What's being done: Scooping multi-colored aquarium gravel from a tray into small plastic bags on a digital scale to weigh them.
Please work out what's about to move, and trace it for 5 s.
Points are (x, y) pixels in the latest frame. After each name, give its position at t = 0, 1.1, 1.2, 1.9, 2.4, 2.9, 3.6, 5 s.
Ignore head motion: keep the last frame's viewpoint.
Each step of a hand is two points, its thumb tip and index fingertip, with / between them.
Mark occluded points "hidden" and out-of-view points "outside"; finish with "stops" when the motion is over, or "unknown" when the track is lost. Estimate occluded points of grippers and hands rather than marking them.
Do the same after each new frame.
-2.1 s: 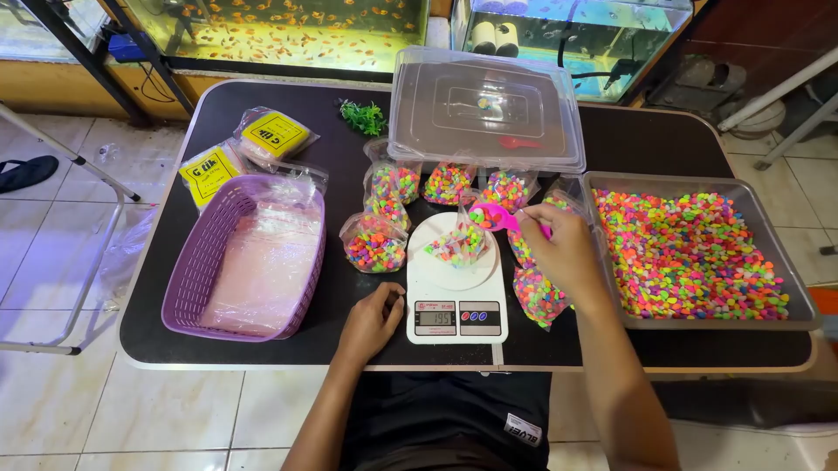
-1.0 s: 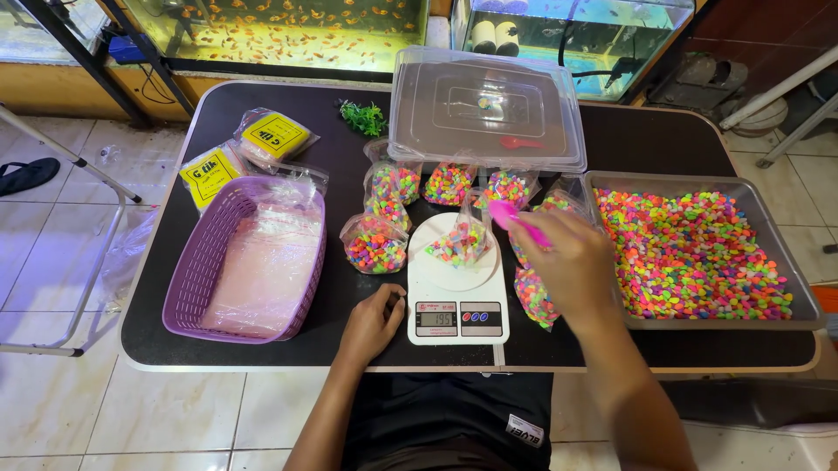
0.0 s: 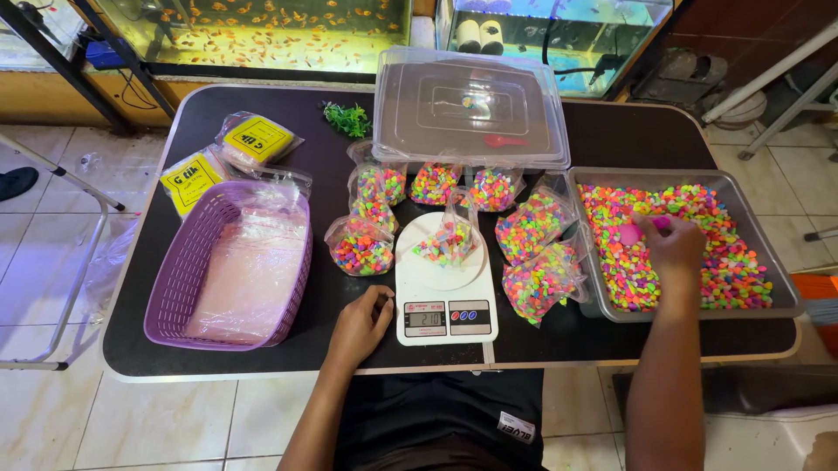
pink plastic scoop: (640, 230) (635, 236) (637, 234) (634, 237) (630, 235) (643, 225) (658, 209) (484, 215)
right hand: (633, 215)/(642, 235) (645, 228)/(648, 232) (639, 229)/(643, 229) (639, 230)/(646, 234) (631, 225)/(636, 231) (654, 220)/(647, 230) (674, 215)/(664, 223) (488, 210)/(496, 221)

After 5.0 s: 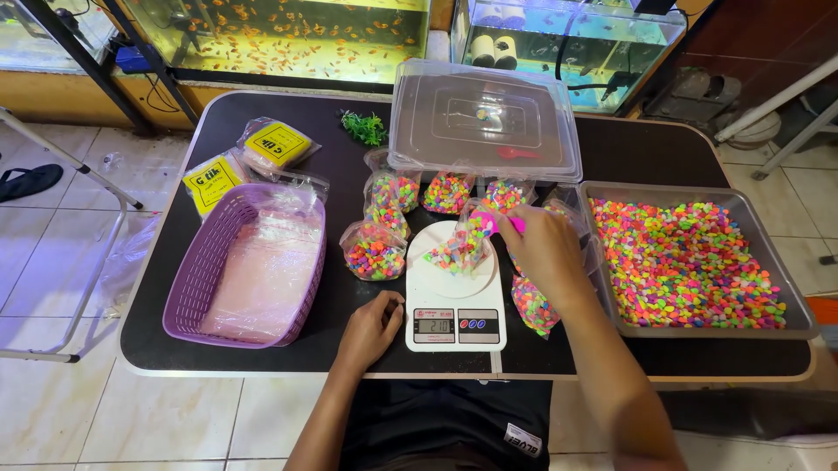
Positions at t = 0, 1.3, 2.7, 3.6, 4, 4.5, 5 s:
pink plastic scoop: (498, 224) (659, 216) (646, 247) (667, 248) (646, 252) (650, 252) (641, 247)
right hand: (502, 219)/(509, 230) (656, 207)/(667, 231) (640, 245)/(639, 254) (676, 244)/(676, 266) (657, 246)/(650, 273) (669, 248)/(660, 257) (659, 244)/(647, 263)

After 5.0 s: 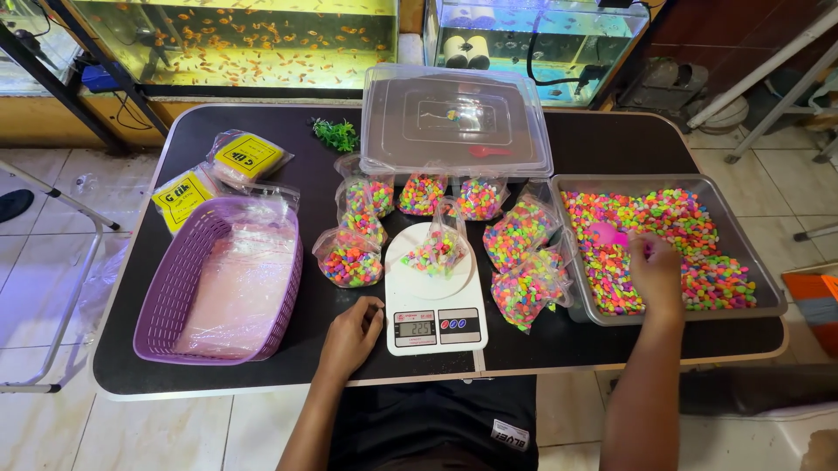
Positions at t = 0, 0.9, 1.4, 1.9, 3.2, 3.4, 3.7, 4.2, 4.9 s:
pink plastic scoop: (615, 237) (612, 256) (605, 246) (601, 245) (499, 234) (481, 235) (482, 232) (468, 236) (461, 234)
right hand: (632, 233)/(623, 252) (623, 269)/(615, 271) (619, 248)/(612, 251) (616, 252)/(605, 248) (522, 236)/(510, 238) (501, 234)/(496, 253) (497, 231)/(494, 248) (476, 236)/(481, 247) (463, 240)/(467, 240)

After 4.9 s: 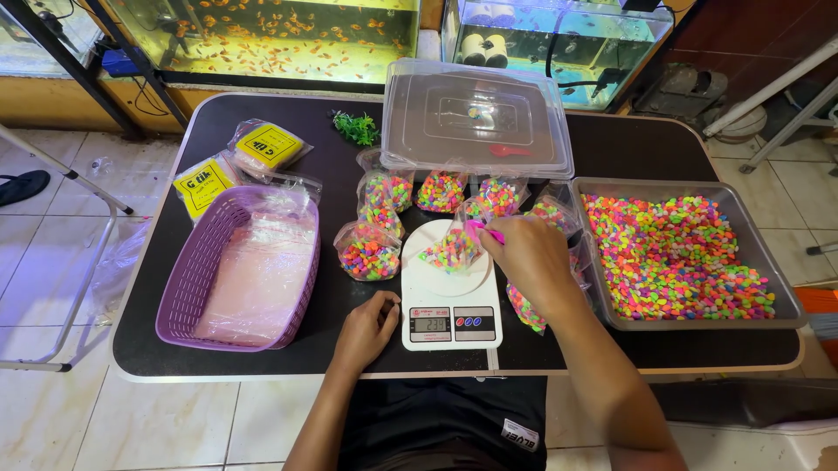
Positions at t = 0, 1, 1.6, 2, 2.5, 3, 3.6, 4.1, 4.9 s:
pink plastic scoop: (481, 230) (464, 242) (464, 239) (467, 236) (461, 250) (514, 242) (653, 288) (635, 257) (628, 253)
right hand: (483, 237)/(486, 237) (468, 245)/(473, 253) (474, 241)/(481, 250) (472, 231)/(472, 235) (463, 250)/(463, 252) (521, 247)/(522, 252) (662, 277)/(682, 309) (634, 243)/(639, 257) (640, 243)/(636, 265)

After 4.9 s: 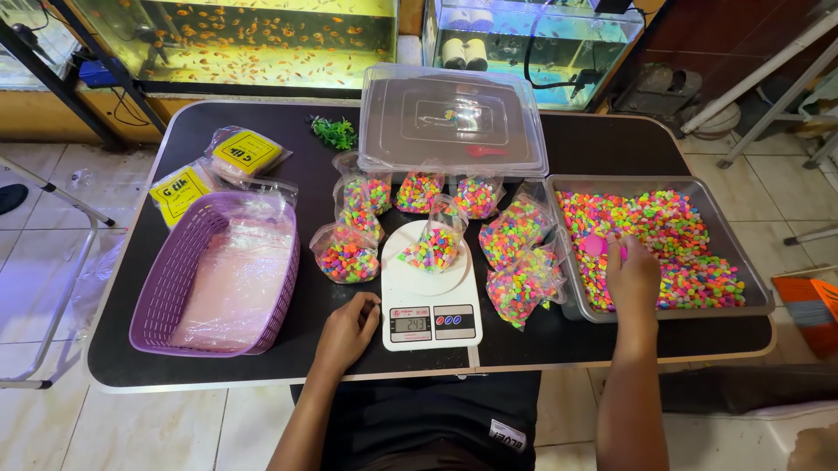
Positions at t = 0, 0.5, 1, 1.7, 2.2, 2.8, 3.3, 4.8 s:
pink plastic scoop: (604, 247) (601, 247) (605, 250) (601, 252) (598, 252) (597, 248) (597, 243) (476, 227)
right hand: (614, 237)/(612, 258) (610, 238)/(605, 261) (614, 240)/(612, 256) (603, 253)/(600, 269) (597, 258)/(597, 255) (602, 250)/(600, 256) (609, 243)/(599, 246) (502, 230)/(488, 233)

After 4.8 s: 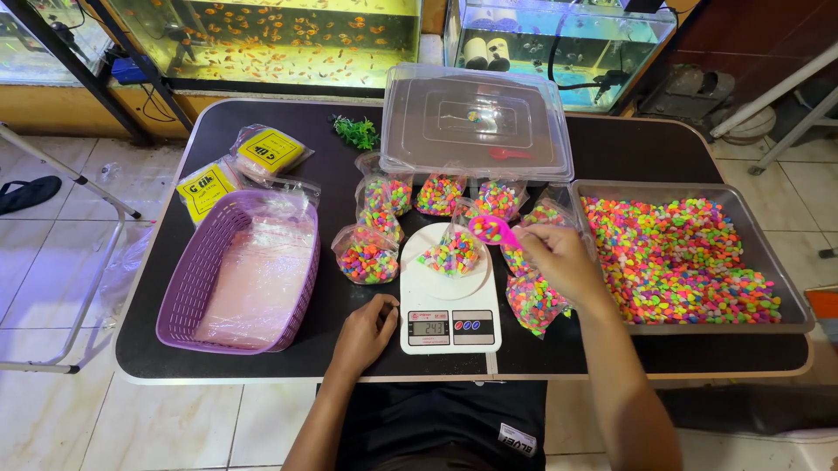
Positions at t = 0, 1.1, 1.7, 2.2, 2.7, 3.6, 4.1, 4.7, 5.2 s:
pink plastic scoop: (499, 232) (550, 239) (700, 293) (685, 287) (676, 279) (664, 271) (654, 260) (656, 248) (672, 244)
right hand: (526, 236)/(510, 239) (553, 251)/(552, 246) (708, 279)/(714, 306) (689, 274)/(701, 284) (675, 265)/(679, 280) (662, 267)/(677, 271) (657, 256)/(647, 273) (673, 250)/(663, 253) (685, 250)/(669, 258)

